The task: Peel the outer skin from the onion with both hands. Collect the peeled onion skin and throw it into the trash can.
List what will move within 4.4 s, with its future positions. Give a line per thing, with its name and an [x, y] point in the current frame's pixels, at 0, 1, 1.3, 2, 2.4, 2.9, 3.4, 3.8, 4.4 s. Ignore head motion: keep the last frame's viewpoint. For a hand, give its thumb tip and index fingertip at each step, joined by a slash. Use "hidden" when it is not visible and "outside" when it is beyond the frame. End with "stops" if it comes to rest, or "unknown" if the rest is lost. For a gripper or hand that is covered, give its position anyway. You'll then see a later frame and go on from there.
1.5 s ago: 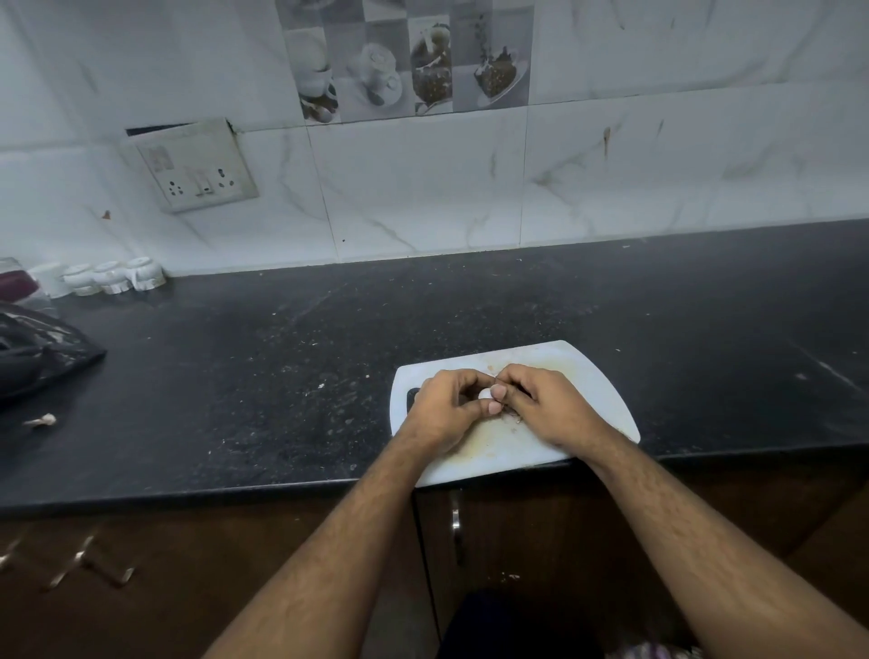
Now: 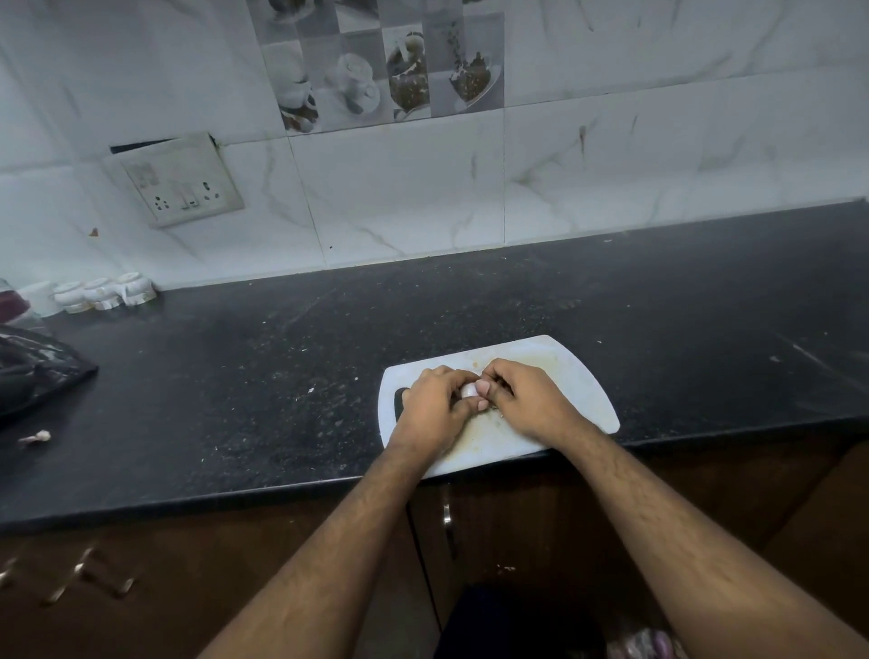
small onion: [471, 391] [471, 390] [471, 391] [470, 390] [481, 391] [454, 387] [456, 387] [425, 363] [415, 360]
pinkish onion skin pieces: hidden hidden hidden [494, 393] [494, 393] [494, 393] [494, 393] [494, 393] [490, 419]
left hand: [484, 396]/[481, 377] [489, 409]/[471, 389] [490, 407]/[472, 394] [480, 406]/[470, 378] [450, 390]/[451, 360] [449, 373]/[439, 351] [475, 393]/[467, 369] [429, 360]/[429, 344] [409, 354]/[410, 345]
right hand: [480, 382]/[483, 391] [479, 389]/[482, 385] [487, 384]/[483, 391] [501, 367]/[492, 348] [473, 407]/[473, 351] [518, 345]/[510, 336] [487, 339]/[476, 341] [502, 325]/[481, 338] [448, 363]/[435, 362]

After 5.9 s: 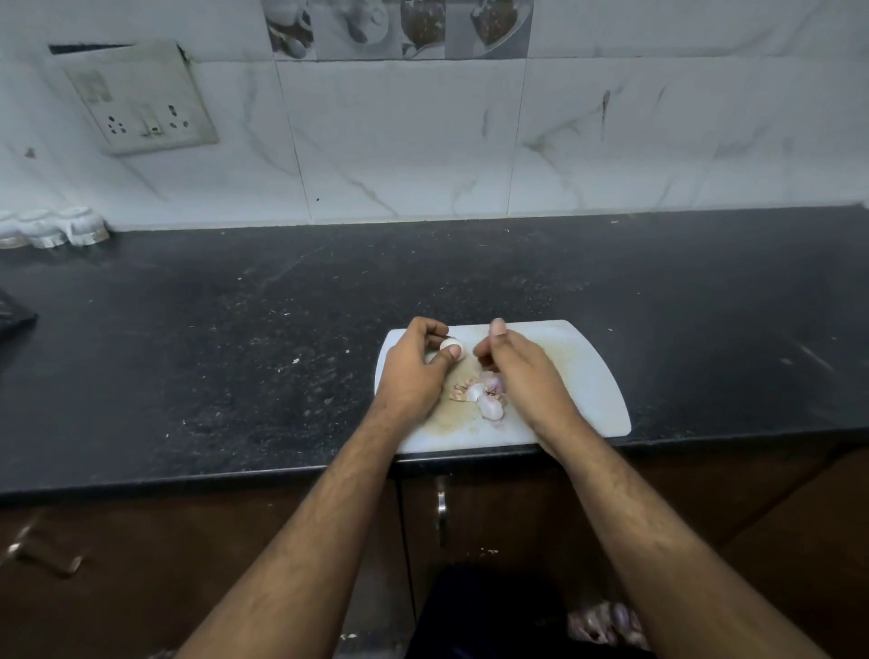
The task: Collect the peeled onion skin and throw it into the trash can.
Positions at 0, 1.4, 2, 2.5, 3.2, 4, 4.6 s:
pinkish onion skin pieces: [486, 397] [470, 391] [459, 395] hidden hidden [538, 348] [532, 358]
left hand: [455, 344]/[446, 331] [429, 329]/[444, 329] [434, 339]/[446, 331] [407, 296]/[446, 321] [400, 290]/[453, 327] [481, 388]/[473, 373] [505, 414]/[518, 416]
right hand: [500, 318]/[474, 353] [448, 396]/[447, 362] [432, 398]/[426, 361] [456, 394]/[449, 391] [457, 408]/[417, 392] [535, 350]/[531, 336] [538, 359]/[541, 343]

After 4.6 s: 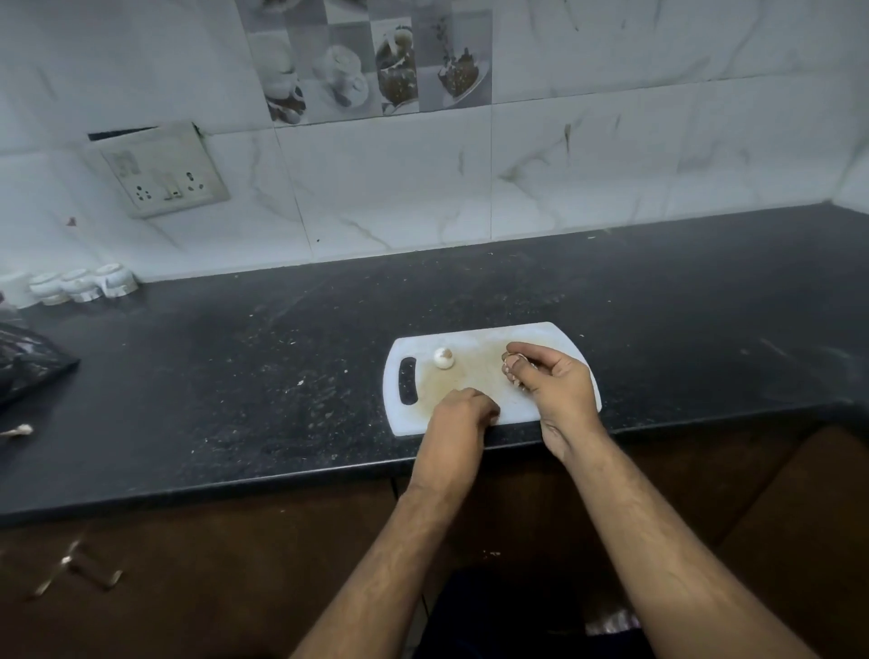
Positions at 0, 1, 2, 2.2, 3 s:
pinkish onion skin pieces: [515, 367] outside outside outside outside
left hand: [482, 415]/[495, 417] outside outside outside [318, 434]/[356, 401]
right hand: [508, 364]/[509, 350] outside outside [139, 621]/[128, 627] [450, 408]/[442, 390]

